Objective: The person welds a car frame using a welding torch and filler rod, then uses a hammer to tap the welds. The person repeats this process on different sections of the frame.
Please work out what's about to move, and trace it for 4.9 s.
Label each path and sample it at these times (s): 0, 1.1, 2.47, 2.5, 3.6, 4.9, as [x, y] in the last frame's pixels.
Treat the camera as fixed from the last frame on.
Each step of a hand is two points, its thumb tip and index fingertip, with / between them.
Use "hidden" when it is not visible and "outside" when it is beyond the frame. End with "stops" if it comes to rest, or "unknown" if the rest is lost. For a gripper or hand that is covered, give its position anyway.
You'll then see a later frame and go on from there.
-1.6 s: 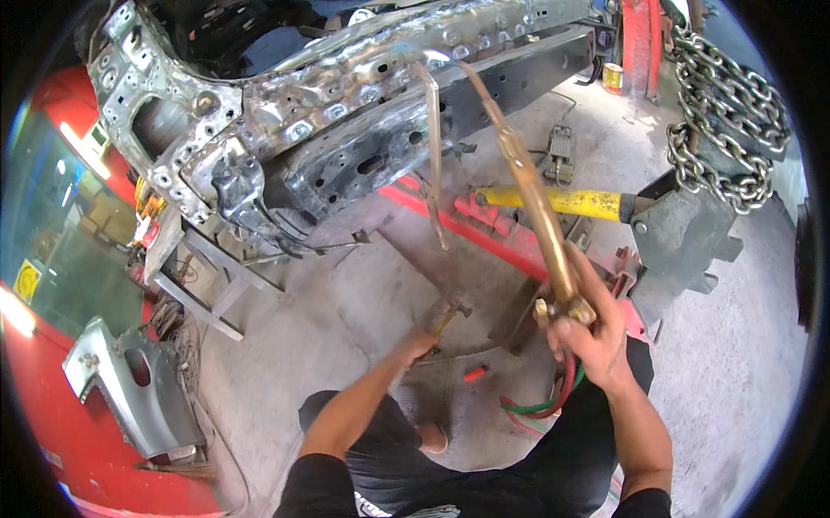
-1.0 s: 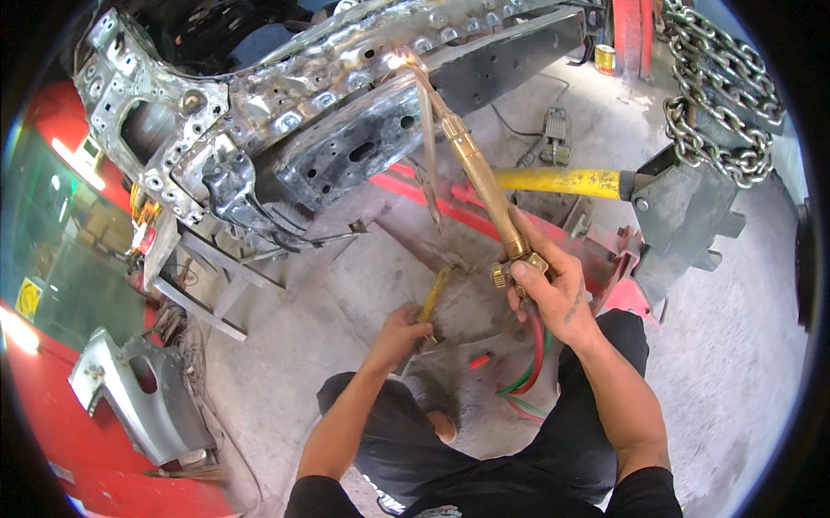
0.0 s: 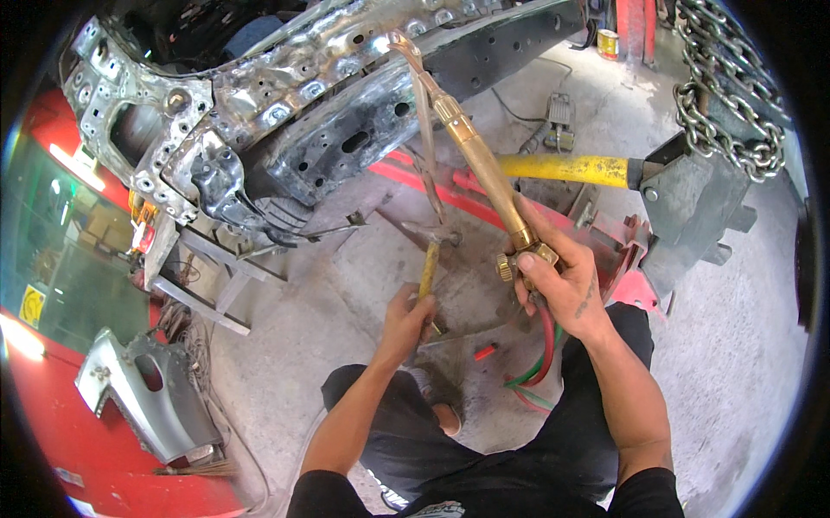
brass welding torch: [485, 172] [485, 171] [490, 178] [489, 178] [525, 153] [548, 148]
yellow-handled hammer: [429, 268] [412, 256] [394, 197] [393, 189] [373, 81] [393, 86]
left hand: [431, 298]/[429, 293] [409, 285]/[420, 286] [387, 231]/[379, 221] [385, 221]/[376, 209] [358, 119]/[344, 124] [400, 109]/[388, 127]
right hand: [520, 260]/[516, 206] [519, 261]/[516, 206] [526, 272]/[522, 212] [528, 273]/[523, 212] [567, 280]/[560, 210] [588, 284]/[583, 214]

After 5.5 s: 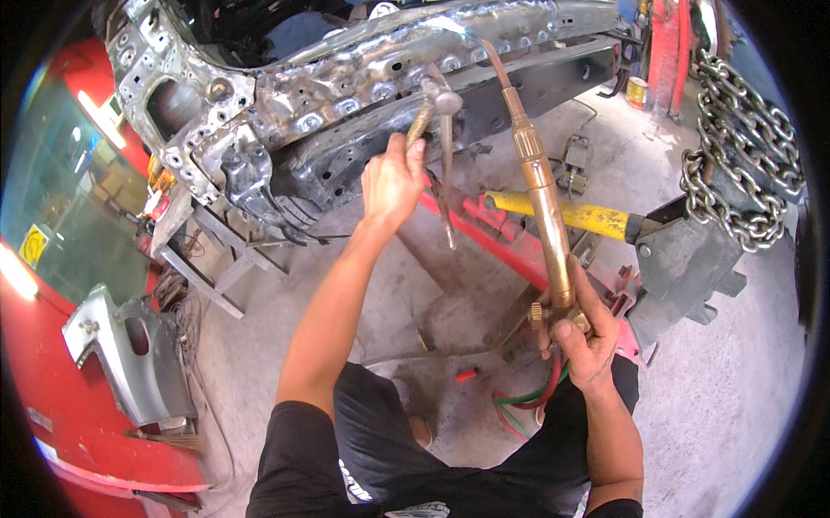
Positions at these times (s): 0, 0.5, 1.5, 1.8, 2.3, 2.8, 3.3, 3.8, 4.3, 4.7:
brass welding torch: [543, 197] [518, 206] [468, 213] [467, 214] [468, 215] [469, 213] [467, 215] [463, 217] stops
yellow-handled hammer: [421, 120] [414, 140] [394, 220] [420, 267] [428, 269] [429, 273] [421, 266] stops
left hand: [422, 145]/[407, 156] [413, 159]/[400, 178] [393, 243]/[397, 250] [417, 287]/[411, 292] [426, 292]/[422, 295] [429, 293]/[425, 294] [422, 290]/[420, 288] stops
right hand: [557, 325]/[565, 261] [544, 324]/[550, 264] [496, 316]/[499, 257] [496, 313]/[498, 255] [492, 321]/[500, 255] [490, 318]/[498, 254] [492, 320]/[497, 255] [488, 321]/[493, 260] stops

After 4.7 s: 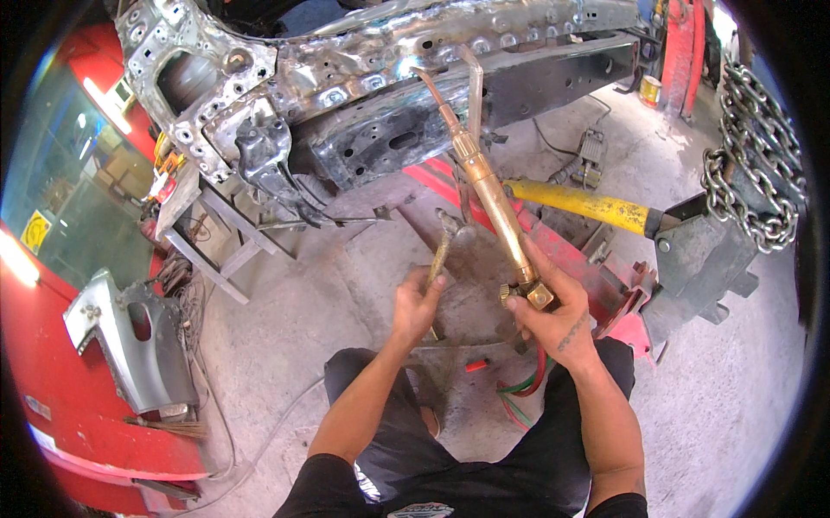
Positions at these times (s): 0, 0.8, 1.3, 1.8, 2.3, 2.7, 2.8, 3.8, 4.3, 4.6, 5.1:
brass welding torch: [489, 196] [490, 195] [496, 197] [491, 196] [492, 197] [487, 198] [490, 198] [604, 191] [614, 200] [609, 191] [615, 187]
yellow-handled hammer: [442, 251] [445, 256] [434, 247] [427, 250] [410, 213] [401, 196] [400, 192] [422, 123] [404, 111] [390, 104] [391, 104]
left hand: [441, 277]/[436, 275] [444, 278]/[439, 276] [434, 273]/[432, 275] [427, 268]/[434, 270] [409, 237]/[406, 235] [401, 224]/[405, 220] [398, 221]/[398, 218] [392, 165]/[403, 121] [380, 148]/[389, 111] [369, 138]/[376, 103] [364, 139]/[374, 104]
right hand: [512, 307]/[519, 245] [511, 306]/[520, 244] [516, 308]/[525, 242] [516, 307]/[523, 242] [515, 311]/[523, 248] [512, 312]/[520, 247] [514, 313]/[523, 248] [593, 323]/[621, 260] [600, 329]/[628, 267] [597, 328]/[627, 263] [599, 326]/[629, 260]

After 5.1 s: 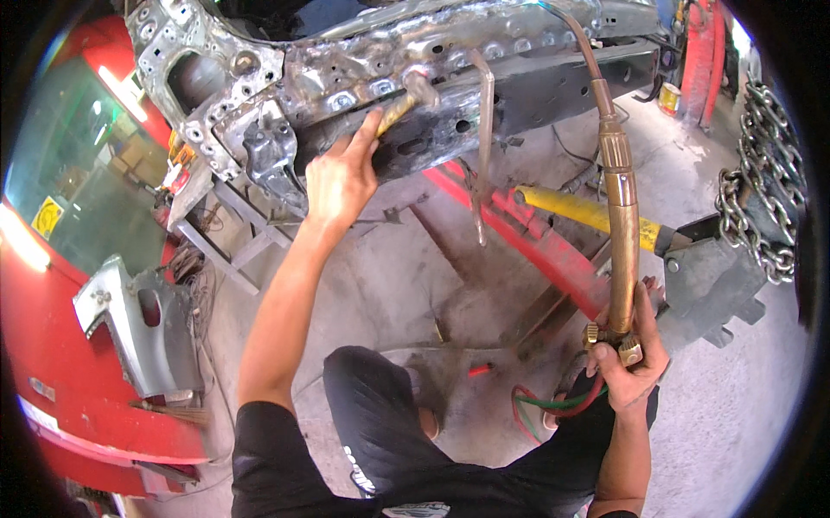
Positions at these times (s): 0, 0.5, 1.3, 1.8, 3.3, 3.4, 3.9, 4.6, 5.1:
brass welding torch: [622, 207] [634, 205] [629, 214] [626, 209] [614, 217] [617, 216] [624, 217] [625, 218] [631, 223]
yellow-handled hammer: [398, 111] [400, 108] [430, 128] [384, 117] [411, 126] [408, 116] [394, 123] [379, 113] [443, 267]
left hand: [371, 147]/[381, 111] [372, 143]/[381, 108] [389, 159]/[409, 124] [358, 148]/[368, 115] [373, 150]/[389, 119] [369, 143]/[385, 113] [361, 150]/[374, 124] [352, 136]/[357, 111] [425, 283]/[425, 282]
right hand: [596, 348]/[632, 283] [601, 350]/[639, 287] [598, 358]/[637, 291] [596, 358]/[632, 289] [593, 366]/[627, 296] [592, 366]/[627, 295] [600, 356]/[630, 286] stops

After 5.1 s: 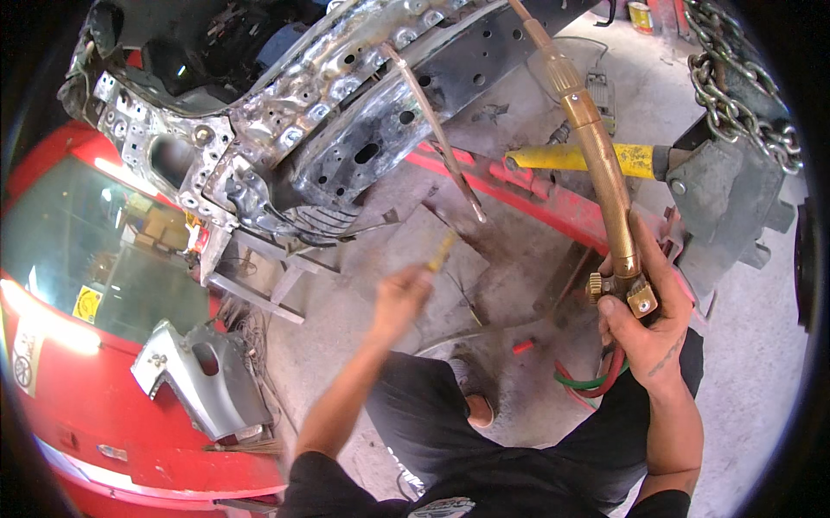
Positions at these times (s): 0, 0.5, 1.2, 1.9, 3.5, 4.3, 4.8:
brass welding torch: [597, 152] [637, 141] [665, 190] [635, 122] [486, 177] [480, 166] [482, 168]
yellow-handled hammer: [442, 253] [515, 301] [498, 286] [480, 294] stops
thin filler rod: hidden hidden hidden hidden [389, 180] [388, 146] [394, 135]
left hand: [427, 273]/[431, 272] [515, 322]/[512, 317] [487, 300]/[489, 292] [504, 338]/[497, 332] [406, 247]/[410, 229] [405, 207]/[403, 189] [409, 184]/[409, 169]
right hand: [606, 307]/[626, 219] [622, 273]/[655, 203] [651, 251]/[682, 201] [625, 243]/[667, 185] [522, 282]/[523, 210] stops

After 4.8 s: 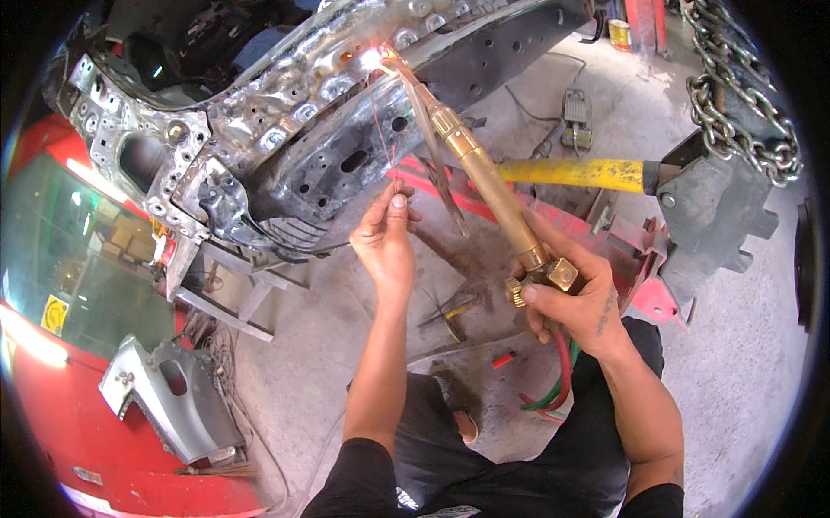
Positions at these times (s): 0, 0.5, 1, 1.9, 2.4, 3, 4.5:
left hand: [399, 196]/[399, 180] [402, 191]/[403, 176] [400, 185]/[401, 172] [396, 186]/[400, 173] [395, 186]/[399, 172] [399, 184]/[400, 169] [400, 179]/[400, 166]

